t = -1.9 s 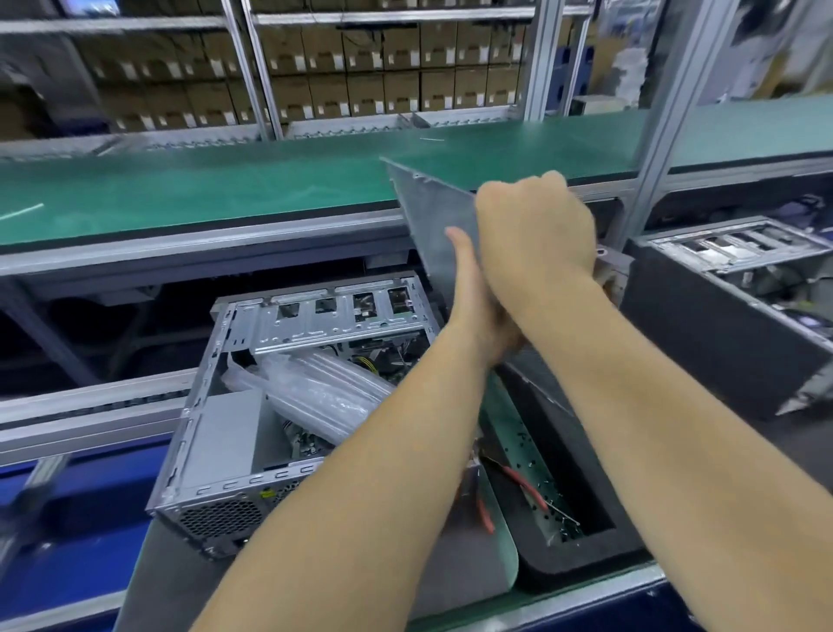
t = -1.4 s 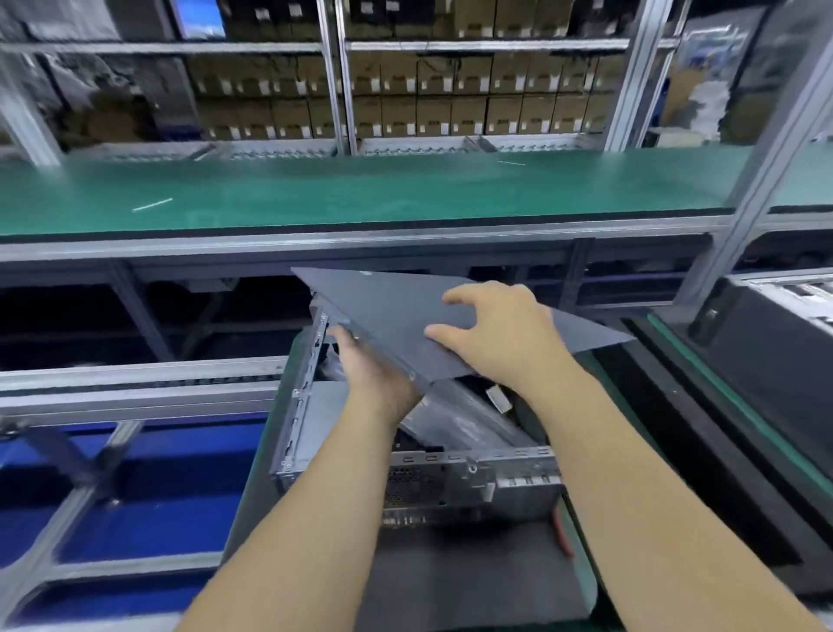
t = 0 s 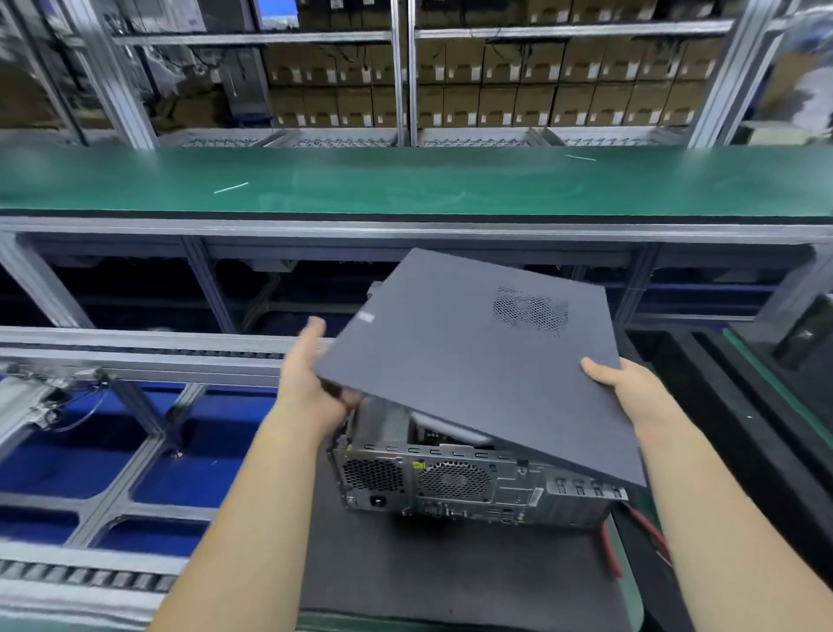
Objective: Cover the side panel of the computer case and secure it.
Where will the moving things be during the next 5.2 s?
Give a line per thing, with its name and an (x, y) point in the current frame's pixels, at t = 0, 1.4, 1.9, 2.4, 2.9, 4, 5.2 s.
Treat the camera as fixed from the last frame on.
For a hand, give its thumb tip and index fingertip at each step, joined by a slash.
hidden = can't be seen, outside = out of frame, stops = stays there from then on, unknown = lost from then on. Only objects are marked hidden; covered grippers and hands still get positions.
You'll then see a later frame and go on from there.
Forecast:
gray computer side panel: (482, 358) (471, 377) (471, 375) (471, 378) (469, 379) (471, 384) (477, 373)
left hand: (323, 321)/(358, 334) (400, 373)/(381, 346) (403, 367)/(384, 340) (437, 365)/(418, 331) (445, 354)/(431, 323) (443, 354)/(431, 325) (419, 355)/(409, 336)
right hand: (578, 366)/(572, 365) (466, 390)/(473, 354) (433, 478)/(428, 411) (484, 357)/(495, 328) (482, 353)/(496, 330) (513, 330)/(535, 313) (443, 475)/(452, 404)

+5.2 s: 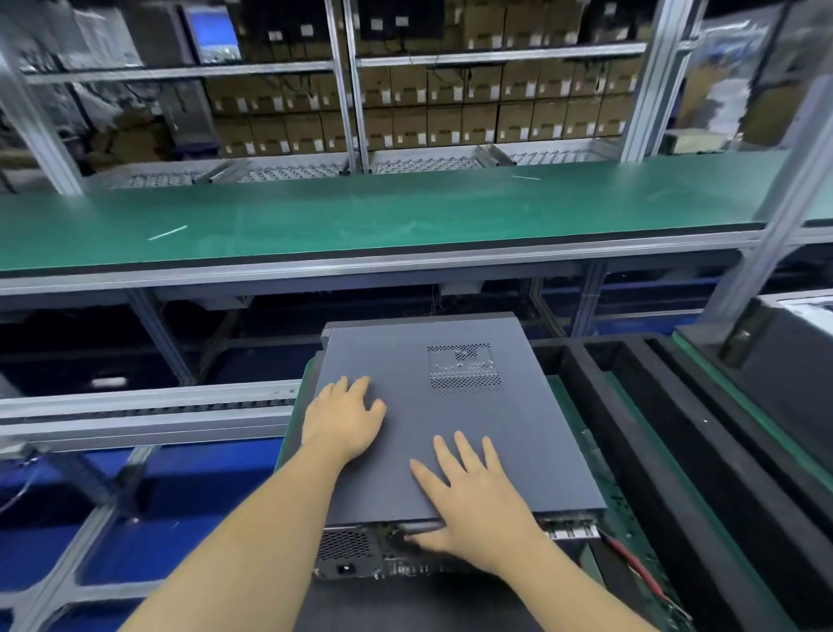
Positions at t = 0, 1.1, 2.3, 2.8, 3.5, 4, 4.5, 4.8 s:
left hand: (376, 401)/(366, 380) (359, 414)/(339, 385) (364, 406)/(342, 389) (377, 408)/(355, 383) (387, 398)/(368, 369) stops
right hand: (409, 536)/(414, 453) (415, 527)/(393, 455) (385, 538)/(417, 501) (472, 407)/(478, 374) (472, 394)/(482, 363) (474, 398)/(483, 366) (467, 408)/(473, 378) (407, 537)/(414, 438)

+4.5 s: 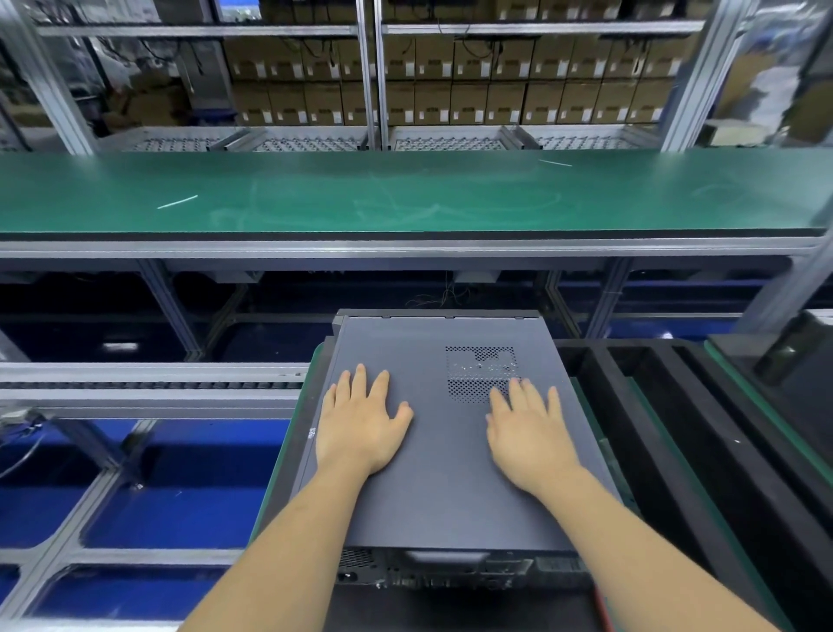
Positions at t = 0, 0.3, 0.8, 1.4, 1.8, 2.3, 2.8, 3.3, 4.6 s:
red-handled pliers: (601, 610) (601, 610) (601, 610) (601, 610) (601, 610) (601, 610) hidden hidden (630, 595)
left hand: (402, 401)/(383, 369) (400, 401)/(382, 369) (399, 392)/(383, 362) (368, 381)/(329, 376) (369, 375)/(331, 381) (390, 418)/(379, 389) (401, 442)/(394, 413) (461, 539)/(421, 439) (442, 482)/(417, 450)
right hand: (485, 415)/(493, 382) (417, 560)/(428, 446) (416, 545)/(425, 441) (512, 398)/(551, 399) (523, 400)/(540, 400) (517, 424)/(529, 396) (485, 471)/(508, 431) (455, 550)/(492, 444) (653, 579)/(644, 553)

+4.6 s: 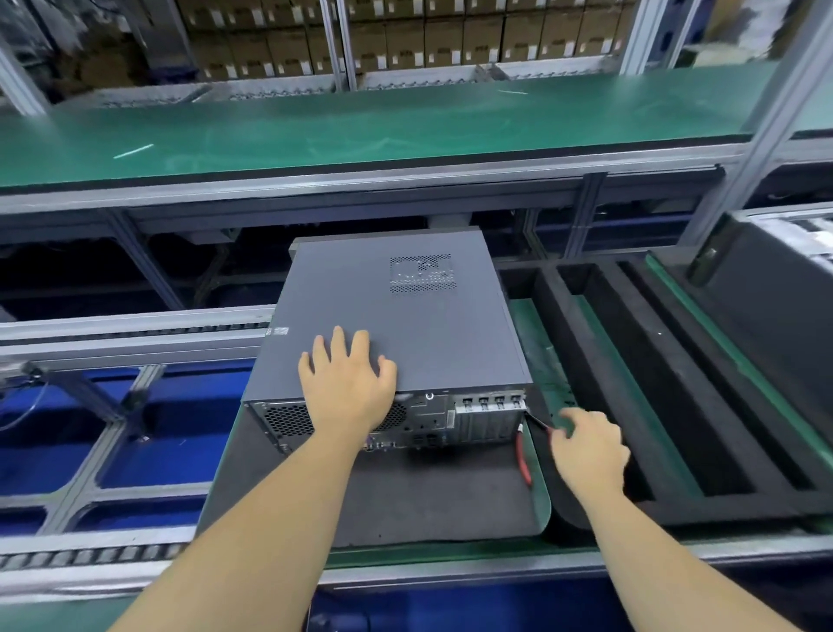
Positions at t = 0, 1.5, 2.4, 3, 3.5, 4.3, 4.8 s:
red-handled pliers: (534, 437) (174, 626) outside outside stops
left hand: (379, 363)/(362, 345) (213, 614)/(180, 576) outside outside outside outside outside
right hand: (565, 435)/(562, 419) (199, 616)/(186, 556) outside outside outside outside outside

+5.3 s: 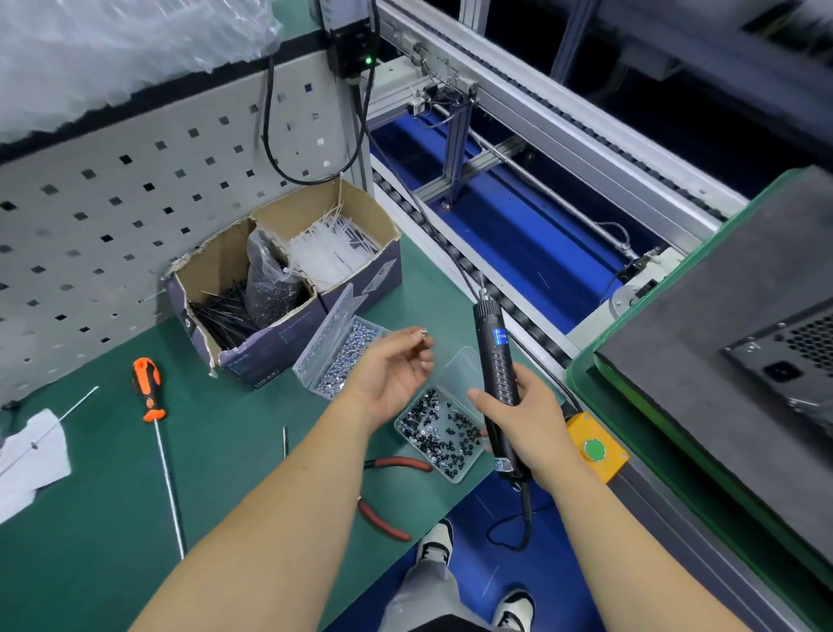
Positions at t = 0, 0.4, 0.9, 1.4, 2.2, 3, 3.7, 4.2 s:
black electric screwdriver: (500, 382) (740, 397) outside outside outside outside outside outside
small silver screw: (424, 332) hidden hidden hidden (815, 393) outside outside outside
left hand: (426, 339)/(426, 337) (619, 400)/(627, 399) (809, 464)/outside (783, 400)/(790, 404) (813, 393)/(824, 397) outside outside outside
right hand: (466, 397)/(481, 376) (617, 415)/(658, 379) outside (831, 554)/outside (796, 582)/(826, 528) outside outside outside

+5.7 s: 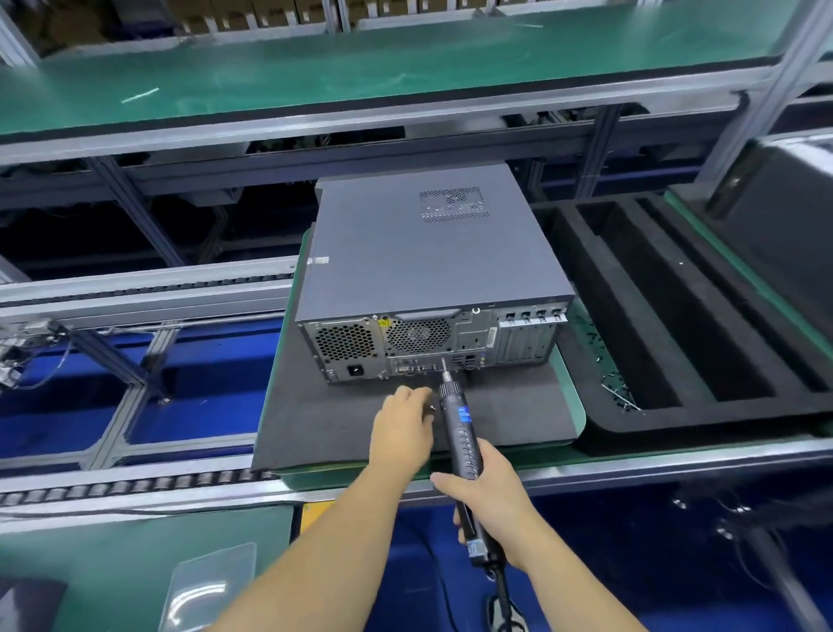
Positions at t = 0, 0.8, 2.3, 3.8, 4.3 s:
black electric screwdriver: (466, 463) (480, 469) (476, 470) (478, 471) (485, 476)
left hand: (424, 413)/(427, 391) (423, 375)/(428, 377) (419, 365)/(426, 369) (424, 362)/(428, 364) (441, 359)/(454, 365)
right hand: (429, 480)/(446, 453) (448, 492)/(454, 457) (444, 495)/(449, 453) (449, 498)/(450, 455) (452, 501)/(459, 465)

